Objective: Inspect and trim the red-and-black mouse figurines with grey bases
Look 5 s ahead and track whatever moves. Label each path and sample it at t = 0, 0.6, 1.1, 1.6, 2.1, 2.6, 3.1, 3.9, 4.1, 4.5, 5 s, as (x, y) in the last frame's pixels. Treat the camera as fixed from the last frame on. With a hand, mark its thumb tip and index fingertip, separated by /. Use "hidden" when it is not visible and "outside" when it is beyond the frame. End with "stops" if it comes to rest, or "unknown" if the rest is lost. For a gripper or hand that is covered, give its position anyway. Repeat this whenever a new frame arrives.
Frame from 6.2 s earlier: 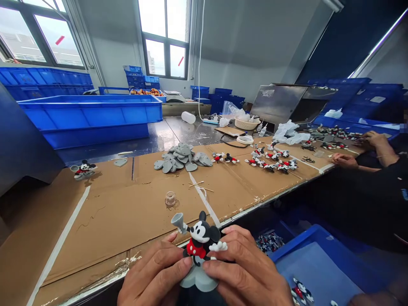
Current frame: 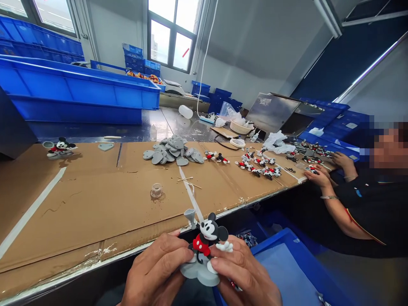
red-and-black mouse figurine with grey base: (202, 246) (206, 245) (200, 235) (196, 257) (188, 285) (186, 285) (171, 230) (176, 227) (174, 228) (174, 233) (182, 251)
left hand: (186, 260)/(194, 257) (183, 263)/(196, 256) (191, 257)/(191, 231) (187, 274)/(181, 237) outside/(188, 260) (193, 302)/(184, 259) (158, 247)/(165, 226) (165, 241)/(164, 228) (161, 241)/(166, 228) (162, 248)/(169, 235) (178, 268)/(172, 237)
right hand: (220, 266)/(213, 266) (219, 263)/(213, 266) (210, 255)/(204, 254) (210, 260)/(200, 247) (196, 271)/(194, 285) (186, 274)/(187, 280) (205, 246)/(201, 237) (182, 237)/(180, 245) (184, 238)/(181, 248) (170, 267)/(182, 233) (202, 249)/(192, 234)

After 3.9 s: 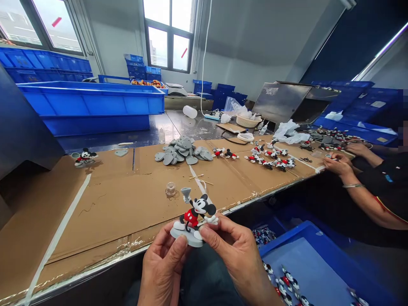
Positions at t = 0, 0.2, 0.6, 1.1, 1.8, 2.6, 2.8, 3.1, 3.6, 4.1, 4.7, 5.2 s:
red-and-black mouse figurine with grey base: (193, 218) (192, 219) (193, 223) (202, 238) (197, 252) (198, 252) (200, 248) (203, 247) (195, 244) (183, 239) (161, 216) (151, 206)
left hand: (185, 230)/(183, 221) (182, 230)/(184, 220) (183, 235)/(188, 226) (200, 253)/(191, 228) (202, 253)/(192, 232) (196, 251)/(190, 231) (196, 252)/(188, 231) (196, 256)/(187, 230) (190, 255)/(185, 230) (173, 240)/(169, 222) (157, 201)/(154, 199) (157, 188)/(157, 194)
right hand: (200, 226)/(199, 234) (202, 227)/(200, 236) (193, 251)/(200, 222) (219, 236)/(209, 223) (198, 244)/(204, 249) (200, 238)/(201, 247) (201, 236)/(199, 243) (203, 237)/(200, 240) (200, 239)/(197, 241) (185, 231)/(180, 234) (168, 223)/(163, 215) (155, 228)/(154, 204)

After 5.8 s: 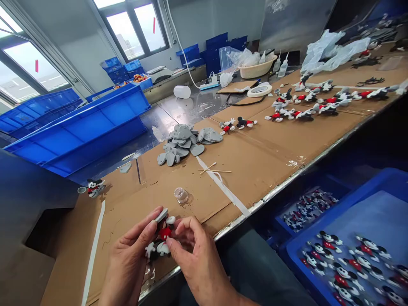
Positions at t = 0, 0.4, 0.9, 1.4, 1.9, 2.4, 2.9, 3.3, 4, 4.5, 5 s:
red-and-black mouse figurine with grey base: (164, 233) (167, 241) (171, 247) (168, 241) (170, 230) (174, 214) (176, 212) (178, 210) (180, 210) (179, 211) (176, 243)
left hand: (156, 218)/(158, 211) (153, 236)/(154, 222) (157, 260)/(155, 223) (155, 243)/(154, 215) (158, 226)/(156, 210) (166, 206)/(163, 199) (170, 202)/(165, 195) (173, 203)/(164, 194) (174, 201)/(165, 193) (171, 205)/(162, 195) (155, 255)/(154, 230)
right hand: (170, 240)/(175, 234) (172, 235)/(173, 234) (172, 246)/(172, 238) (174, 239)/(171, 237) (174, 230)/(174, 227) (184, 231)/(172, 213) (186, 231)/(174, 213) (187, 228)/(176, 215) (188, 228)/(178, 211) (187, 228)/(182, 216) (177, 243)/(172, 231)

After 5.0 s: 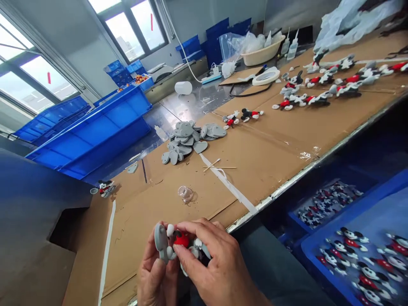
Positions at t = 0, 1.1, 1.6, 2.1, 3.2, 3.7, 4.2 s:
red-and-black mouse figurine with grey base: (179, 242) outside outside outside outside outside outside
left hand: (159, 254)/(159, 228) outside/(201, 287) outside/(200, 294) outside/(201, 304) outside/(206, 304) unknown
right hand: (180, 242)/(173, 230) (214, 297)/(205, 293) (218, 303)/(205, 304) outside (221, 292)/outside (228, 299)/outside (232, 296)/outside

